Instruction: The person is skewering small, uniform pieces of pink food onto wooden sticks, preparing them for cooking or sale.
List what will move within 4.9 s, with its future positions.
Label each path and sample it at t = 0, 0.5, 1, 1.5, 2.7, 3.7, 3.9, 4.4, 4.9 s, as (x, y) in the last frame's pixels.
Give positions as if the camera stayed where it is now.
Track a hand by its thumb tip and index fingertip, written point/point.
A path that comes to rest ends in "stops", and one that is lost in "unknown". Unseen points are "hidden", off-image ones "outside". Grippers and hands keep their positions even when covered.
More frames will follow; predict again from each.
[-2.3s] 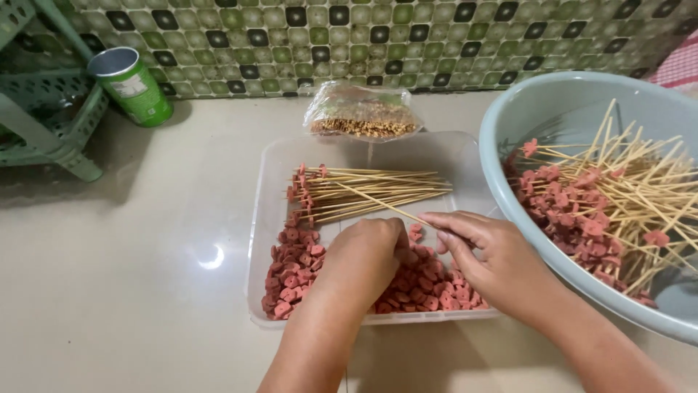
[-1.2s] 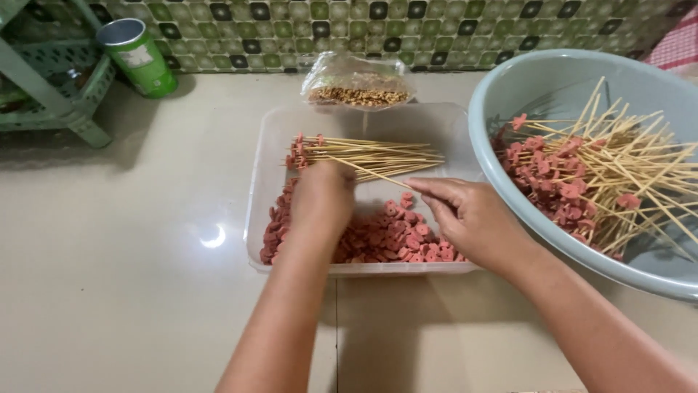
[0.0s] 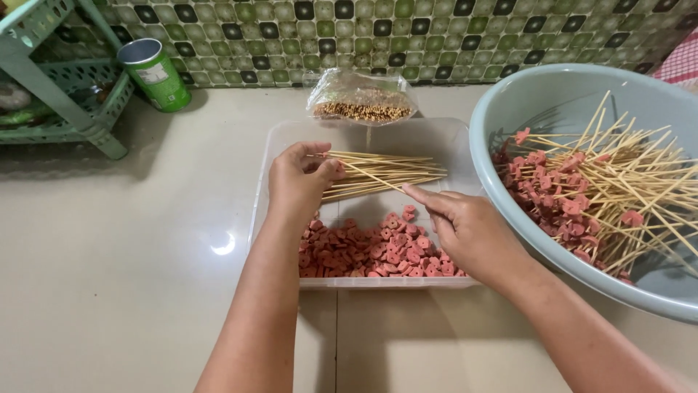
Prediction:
left hand: (336, 164)/(328, 148) (336, 162)/(328, 148) (333, 169)/(325, 152) (331, 172)/(323, 154) (333, 170)/(330, 152) (342, 179)/(350, 171) (348, 183)/(354, 168) (325, 158)/(321, 170) (317, 151)/(329, 155)
right hand: (437, 209)/(403, 186) (439, 212)/(403, 190) (435, 213)/(401, 197) (436, 213)/(401, 197) (434, 220)/(400, 202) (434, 218)/(398, 197) (435, 214)/(400, 193) (419, 213)/(405, 188) (414, 218)/(399, 193)

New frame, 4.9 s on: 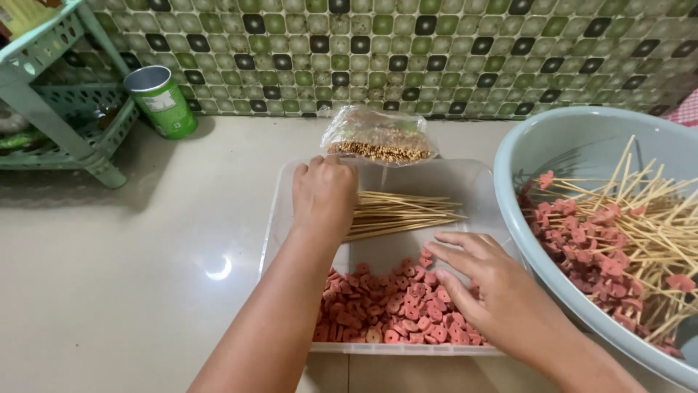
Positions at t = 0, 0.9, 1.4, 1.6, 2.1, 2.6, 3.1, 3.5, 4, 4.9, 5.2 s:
wooden skewer: hidden hidden hidden hidden hidden hidden (367, 192) (408, 225) (411, 206) (393, 254) (394, 255)
left hand: (328, 190)/(341, 195) (360, 139)/(360, 140) (375, 155)/(366, 156) (391, 162)/(366, 156) (366, 158)/(361, 166) (329, 191)/(345, 197) (361, 227)/(365, 241) (447, 290)/(443, 324) (361, 267)/(357, 267) (367, 280)/(359, 271) (361, 282)/(360, 277)
right hand: (440, 276)/(421, 244) (436, 281)/(416, 255) (438, 281)/(416, 255) (437, 281)/(415, 255) (437, 279)/(416, 254) (439, 278)/(424, 258) (444, 271)/(424, 250) (436, 217)/(411, 212) (445, 254)/(417, 238) (447, 279)/(418, 269) (447, 275)/(419, 262)

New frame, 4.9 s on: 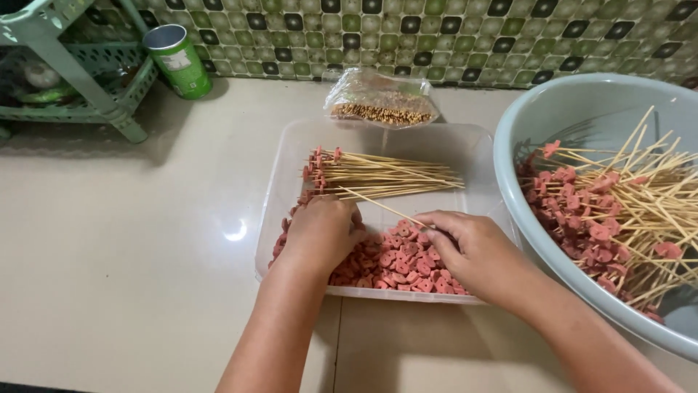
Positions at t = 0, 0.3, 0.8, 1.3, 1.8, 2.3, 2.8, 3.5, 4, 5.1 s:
left hand: (363, 234)/(356, 226) (356, 235)/(356, 231) (351, 221)/(340, 226) (331, 187)/(338, 174) (330, 179)/(337, 171) (327, 179)/(335, 175) (332, 180)/(339, 174) (330, 180)/(336, 170) (332, 194)/(350, 197) (321, 154)/(329, 161)
right hand: (434, 232)/(408, 223) (434, 228)/(410, 216) (433, 232)/(410, 208) (438, 238)/(410, 204) (436, 239)/(410, 206) (437, 238)/(410, 206) (436, 237)/(411, 207) (435, 238)/(410, 210) (437, 242)/(409, 217) (427, 233)/(416, 194)

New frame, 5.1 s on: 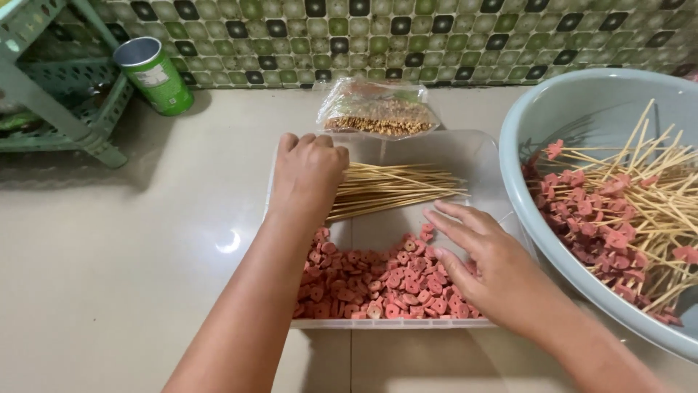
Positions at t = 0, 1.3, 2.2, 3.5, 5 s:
wooden skewer: hidden hidden hidden (353, 180) (390, 227)
left hand: (318, 171)/(327, 178) (365, 134)/(370, 134) (356, 146)/(368, 130) (257, 168)/(274, 171) (381, 268)/(401, 264)
right hand: (440, 254)/(425, 212) (436, 254)/(420, 230) (438, 254)/(421, 235) (437, 255)/(446, 184) (454, 254)/(423, 232)

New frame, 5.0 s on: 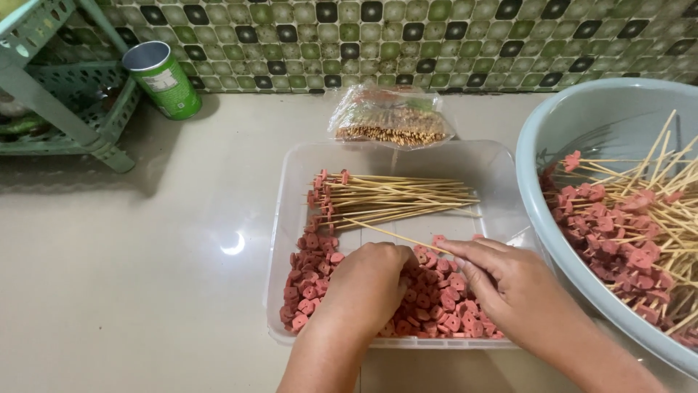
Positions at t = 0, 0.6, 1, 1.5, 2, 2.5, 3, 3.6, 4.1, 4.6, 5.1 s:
pink food slice: hidden (404, 249) (381, 231) (347, 206) (364, 221) (361, 222) hidden hidden hidden hidden hidden
left hand: (390, 279)/(411, 274) (392, 253)/(408, 243) (339, 204)/(329, 186) (339, 197)/(332, 183) (357, 202)/(349, 189) (353, 201)/(354, 194) (375, 211)/(369, 197) (330, 176)/(350, 178) (376, 148)/(371, 138) (377, 146)/(368, 149) (370, 147)/(367, 144)
right hand: (466, 266)/(434, 243) (465, 266)/(434, 242) (464, 270)/(432, 240) (462, 269)/(433, 239) (460, 271)/(432, 239) (459, 270)/(432, 238) (460, 268)/(432, 239) (449, 268)/(434, 237) stops

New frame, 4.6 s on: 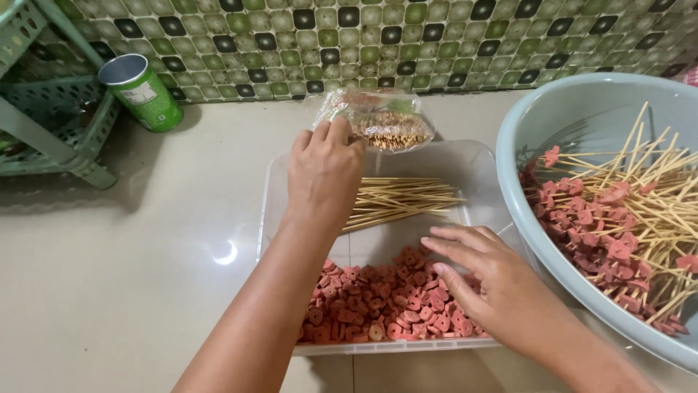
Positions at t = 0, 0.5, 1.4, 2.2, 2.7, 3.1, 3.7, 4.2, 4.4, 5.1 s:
wooden skewer: hidden hidden hidden (415, 169) (420, 193) (406, 203) (390, 231) stops
left hand: (361, 153)/(352, 157) (355, 154)/(352, 151) (344, 133)/(350, 134) (476, 207)/(467, 218) (454, 257)/(436, 262) (371, 264)/(374, 261) (350, 271)/(366, 266) (350, 272)/(366, 270) (356, 264)/(367, 267) (335, 207)/(348, 202)
right hand: (438, 270)/(421, 243) (439, 271)/(420, 246) (438, 272)/(419, 239) (475, 201)/(442, 210) (453, 237)/(431, 221) (465, 250)/(441, 239) (459, 268)/(430, 253) (459, 269)/(429, 253) (459, 269)/(430, 253) (456, 272)/(426, 249)

